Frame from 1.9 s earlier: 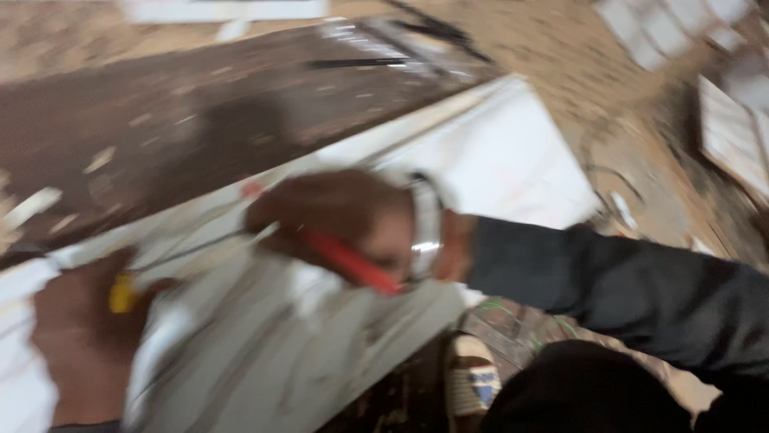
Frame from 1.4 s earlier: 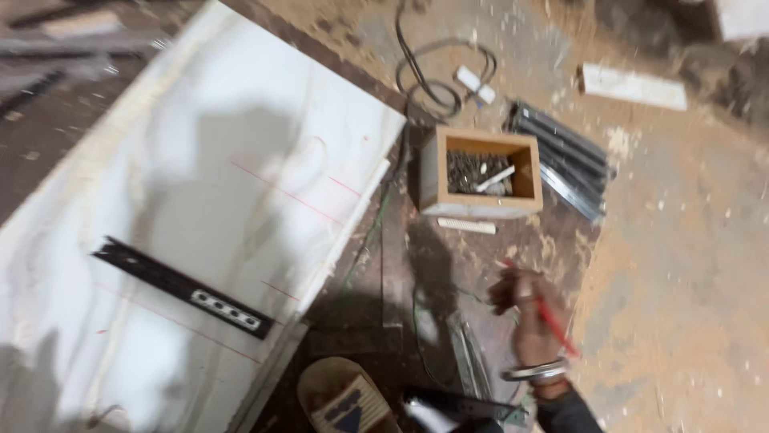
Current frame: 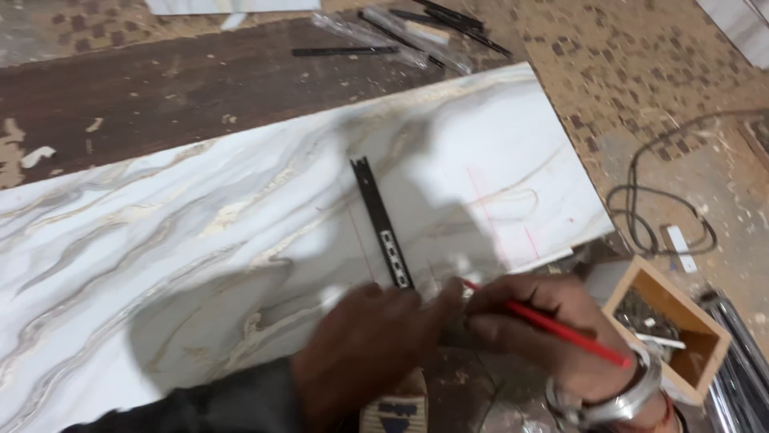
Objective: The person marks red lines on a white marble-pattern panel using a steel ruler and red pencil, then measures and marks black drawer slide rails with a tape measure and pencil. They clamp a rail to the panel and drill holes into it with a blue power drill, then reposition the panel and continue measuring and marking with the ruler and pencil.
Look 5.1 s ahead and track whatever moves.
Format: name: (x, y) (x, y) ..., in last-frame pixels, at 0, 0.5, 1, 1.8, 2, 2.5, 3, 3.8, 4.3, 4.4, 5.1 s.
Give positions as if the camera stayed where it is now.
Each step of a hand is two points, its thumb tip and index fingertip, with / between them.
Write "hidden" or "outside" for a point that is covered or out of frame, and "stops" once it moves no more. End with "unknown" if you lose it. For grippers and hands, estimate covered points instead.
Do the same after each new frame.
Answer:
red pencil: (549, 324) (379, 186) (269, 173) (253, 156) (253, 157) (254, 155) (268, 181) (106, 183) (134, 188) (130, 189) (119, 209)
steel try square ruler: (454, 331) (234, 227) (194, 244) (209, 239) (212, 238) (215, 240) (215, 238) (28, 300) (70, 282) stops
left hand: (416, 341)/(443, 293) (198, 156)/(196, 113) (164, 151)/(143, 140) (168, 144)/(160, 126) (172, 146)/(163, 125) (175, 147)/(163, 133) (174, 147)/(163, 133) outside (14, 177)/(18, 167) (12, 177)/(19, 167) (12, 180)/(18, 174)
right hand: (493, 337)/(478, 316) (341, 158)/(328, 165) (238, 161)/(234, 167) (221, 158)/(219, 155) (219, 156)/(218, 154) (221, 162)/(220, 163) (234, 193)/(237, 200) (78, 202)/(82, 207) (102, 185)/(105, 188) (97, 188)/(101, 190) (82, 213)/(89, 218)

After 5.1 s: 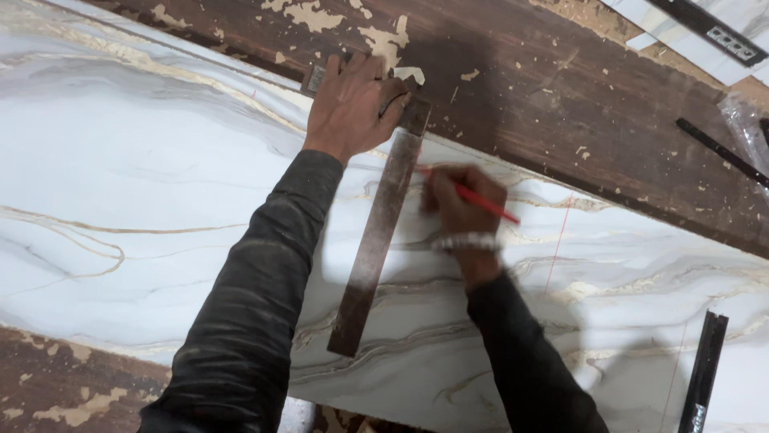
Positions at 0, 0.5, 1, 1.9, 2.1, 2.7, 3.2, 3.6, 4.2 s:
red pencil: (471, 196) (496, 146) (504, 188) (329, 120) (331, 116) (350, 70) (478, 190) (678, 216) (494, 151)
steel try square ruler: (381, 229) (380, 231) (271, 182) (239, 170) (238, 168) (235, 169) (222, 140) (138, 423) (198, 428)
long white marble-pattern panel with slide rail: (402, 283) (402, 283) (402, 283) (402, 283) (402, 283) (402, 283) (402, 283) (402, 283) (405, 257)
left hand: (402, 99)/(399, 91) (401, 100)/(403, 85) (284, 55)/(288, 47) (253, 46)/(251, 41) (254, 43)/(251, 40) (248, 47)/(246, 38) (215, 10)/outside (265, 270)/(253, 275) (294, 346)/(306, 338)
right hand: (437, 176)/(433, 179) (467, 131)/(463, 129) (472, 167)/(463, 161) (297, 100)/(292, 100) (298, 98)/(293, 97) (327, 69)/(319, 65) (461, 165)/(454, 153) (653, 226)/(642, 180) (447, 197)/(487, 121)

